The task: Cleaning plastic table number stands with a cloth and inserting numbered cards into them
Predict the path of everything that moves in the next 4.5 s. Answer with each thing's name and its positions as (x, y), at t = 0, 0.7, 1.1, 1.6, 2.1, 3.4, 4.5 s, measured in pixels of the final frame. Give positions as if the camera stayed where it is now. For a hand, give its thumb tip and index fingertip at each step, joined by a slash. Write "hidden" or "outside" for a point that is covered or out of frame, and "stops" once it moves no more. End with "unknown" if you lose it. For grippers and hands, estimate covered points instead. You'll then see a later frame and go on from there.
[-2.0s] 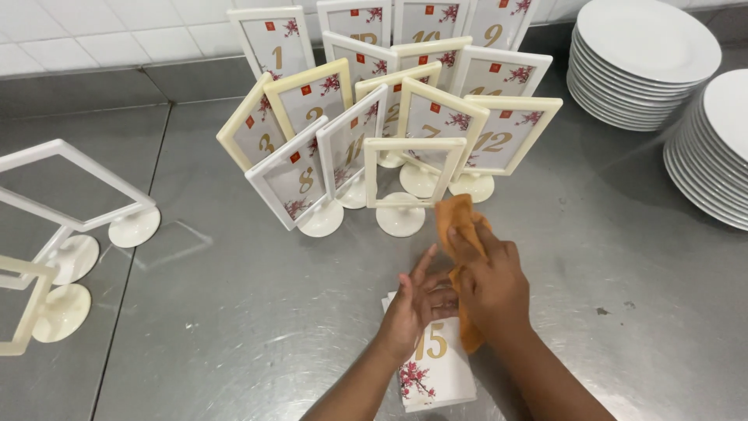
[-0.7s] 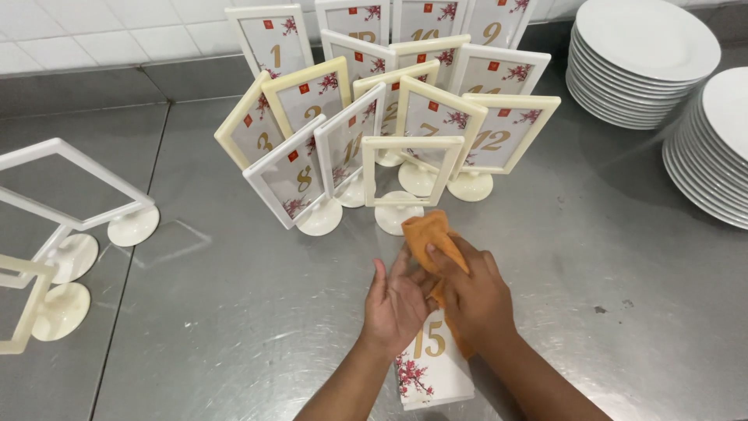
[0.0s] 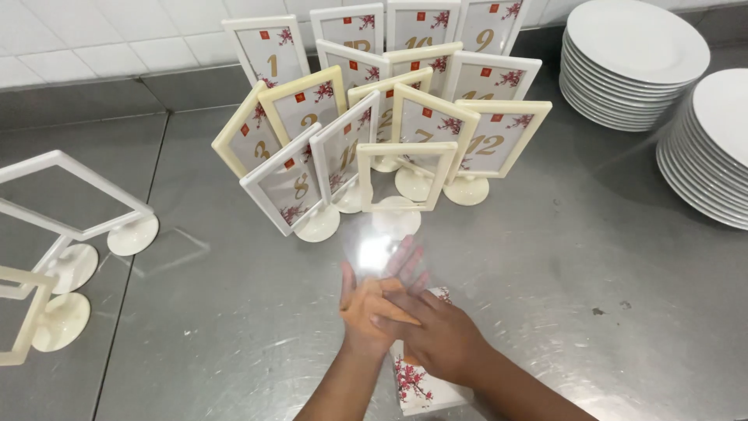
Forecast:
orange cloth: (376, 306) (384, 303) (393, 292) (415, 264) (440, 244) (505, 262) (469, 247)
clear plastic sheet: (381, 274) (386, 279) (385, 273) (404, 282) (425, 275) (412, 275) (397, 284)
left hand: (344, 261)/(388, 233) (346, 261)/(393, 234) (357, 261)/(402, 237) (367, 264)/(421, 248) (386, 272)/(426, 251) (388, 262)/(384, 241) (360, 262)/(398, 233)
right hand: (406, 334)/(378, 318) (416, 327)/(382, 312) (425, 315)/(392, 304) (440, 299)/(418, 281) (455, 273)/(436, 244) (444, 286)/(445, 250) (487, 257)/(474, 225)

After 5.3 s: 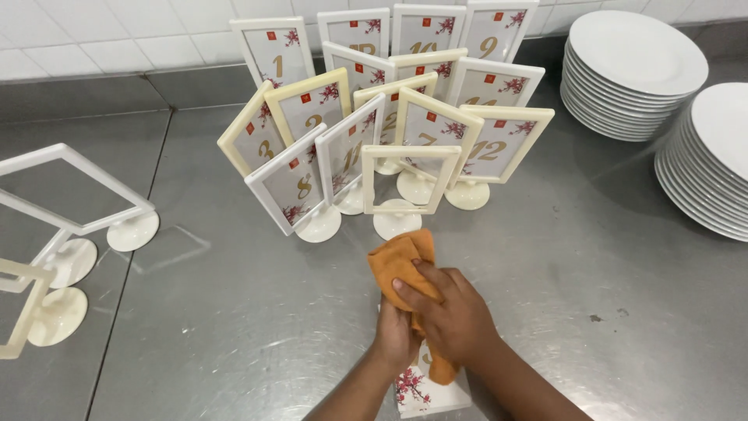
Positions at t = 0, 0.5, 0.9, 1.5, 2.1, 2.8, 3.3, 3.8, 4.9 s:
orange cloth: (406, 274) (440, 269) (451, 257) (445, 256) (441, 263) (437, 264) (438, 264) (499, 239) (522, 263)
clear plastic sheet: (411, 289) (418, 289) (429, 283) (420, 286) (412, 289) (410, 286) (405, 280) (429, 268) (488, 249)
left hand: (383, 281)/(433, 262) (376, 271)/(434, 260) (388, 274)/(431, 259) (391, 268)/(430, 250) (390, 272)/(428, 253) (376, 267)/(419, 248) (359, 260)/(398, 239) (420, 287)/(427, 254) (374, 213)/(352, 189)
right hand: (423, 304)/(398, 285) (447, 296)/(435, 272) (464, 281)/(446, 250) (456, 289)/(437, 258) (450, 297)/(433, 271) (449, 296)/(428, 267) (453, 294)/(432, 265) (492, 264)/(478, 235) (497, 245)/(490, 244)

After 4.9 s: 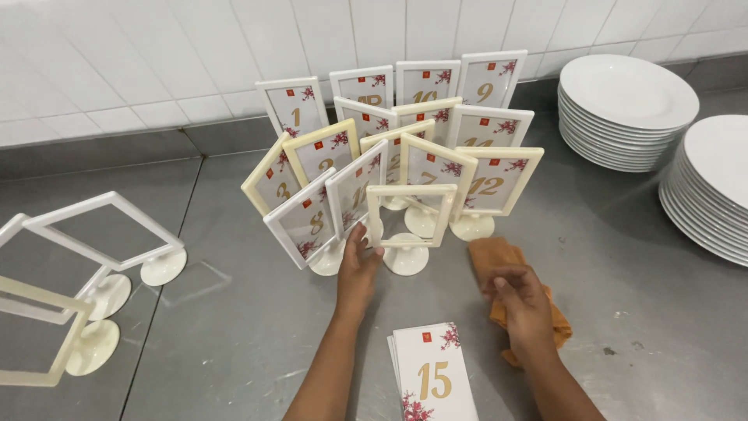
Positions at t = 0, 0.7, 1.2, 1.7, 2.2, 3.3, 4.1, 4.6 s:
clear plastic sheet: (491, 281) (502, 257) (506, 242) (507, 239) (450, 247) (410, 255) hidden hidden
empty cream plastic stand: (409, 218) (374, 259) (380, 265) (388, 266) (399, 265) (406, 257) (401, 232) (411, 203)
left hand: (380, 247)/(360, 225) (336, 279)/(343, 264) (338, 283)/(347, 269) (346, 284)/(354, 270) (360, 284)/(365, 272) (372, 280)/(376, 276) (376, 276)/(363, 254) (397, 263)/(369, 232)
right hand: (498, 277)/(492, 276) (517, 270)/(522, 265) (511, 237)/(517, 233) (492, 239)/(488, 241) (475, 241)/(474, 226) (422, 264)/(422, 257) (435, 274)/(442, 238) (438, 262)/(452, 220)

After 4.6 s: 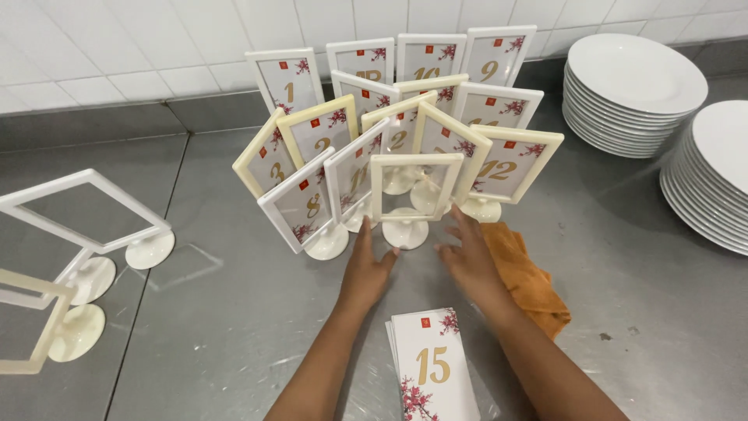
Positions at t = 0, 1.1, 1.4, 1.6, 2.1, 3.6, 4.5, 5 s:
orange cloth: (525, 281) (525, 281) (525, 281) (506, 305) (482, 259) (446, 263) (401, 293) (411, 286)
number 15 card: (432, 365) (428, 317) (416, 288) (411, 275) (400, 265) (435, 283) (412, 269) (403, 269)
left hand: (396, 251)/(368, 218) (402, 285)/(395, 288) (385, 280)/(441, 268) (374, 268)/(427, 256) (363, 263)/(408, 244) (402, 289)/(440, 276) (381, 273)/(417, 264) (370, 275)/(406, 266)
right hand: (439, 250)/(453, 207) (456, 278)/(452, 279) (451, 248)/(451, 255) (478, 244)/(480, 227) (494, 273)/(484, 236) (447, 294)/(428, 267) (421, 337)/(389, 320) (423, 329)/(401, 309)

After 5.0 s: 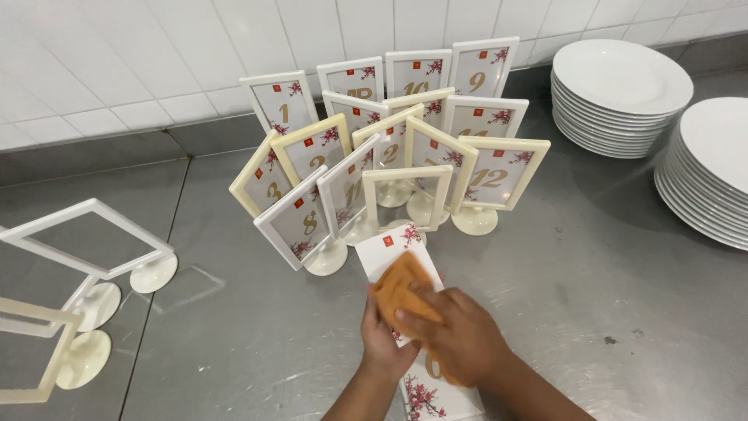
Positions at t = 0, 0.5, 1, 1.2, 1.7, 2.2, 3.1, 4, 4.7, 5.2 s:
orange cloth: (406, 295) (405, 298) (409, 293) (426, 280) (430, 276) (485, 275) (500, 290) (478, 265) (426, 285) (428, 283)
number 15 card: (401, 278) (395, 274) (406, 280) (409, 283) (411, 279) (411, 275) (401, 280) (392, 282) (429, 291) (417, 292)
left hand: (370, 286)/(406, 275) (361, 282)/(401, 267) (373, 282)/(413, 270) (388, 288)/(412, 274) (387, 290)/(415, 278) (412, 298)/(413, 277) (362, 297)/(381, 291) (359, 286)/(406, 260) (403, 294)/(440, 276) (383, 283)/(410, 278)
right hand: (424, 337)/(401, 319) (424, 335)/(401, 324) (425, 343)/(398, 310) (436, 320)/(415, 290) (440, 324)/(417, 288) (473, 288)/(479, 270) (402, 360)/(404, 291) (491, 278)/(484, 237) (453, 299)/(438, 265) (443, 312)/(424, 291)

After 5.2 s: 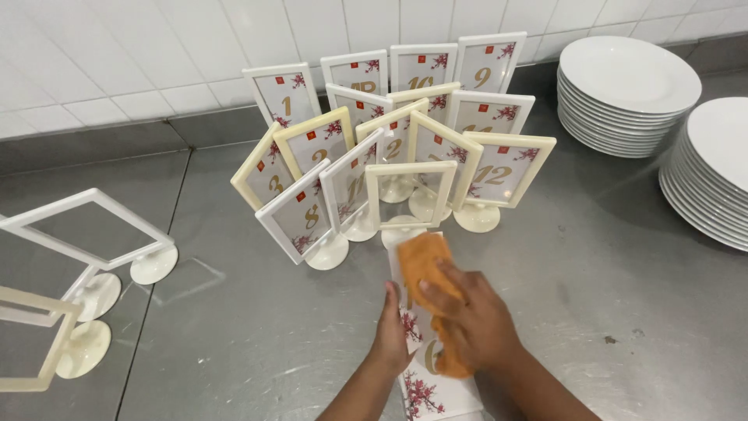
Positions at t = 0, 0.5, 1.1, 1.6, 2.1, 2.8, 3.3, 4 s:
orange cloth: (430, 281) (411, 293) (391, 315) (404, 302) (405, 299) (400, 305) (423, 290) (437, 273)
number 15 card: (418, 289) (411, 287) (399, 279) (401, 282) (401, 283) (423, 288) (440, 298) (416, 292)
left hand: (384, 280)/(411, 275) (374, 280)/(424, 275) (366, 277)/(411, 273) (368, 279)/(417, 272) (370, 276)/(420, 263) (382, 283)/(426, 270) (402, 294)/(444, 281) (384, 282)/(433, 269)
right hand: (444, 310)/(426, 288) (434, 324)/(410, 304) (424, 342)/(395, 338) (433, 331)/(404, 318) (422, 338)/(407, 309) (422, 333)/(395, 321) (441, 319)/(419, 302) (441, 310)/(426, 279)

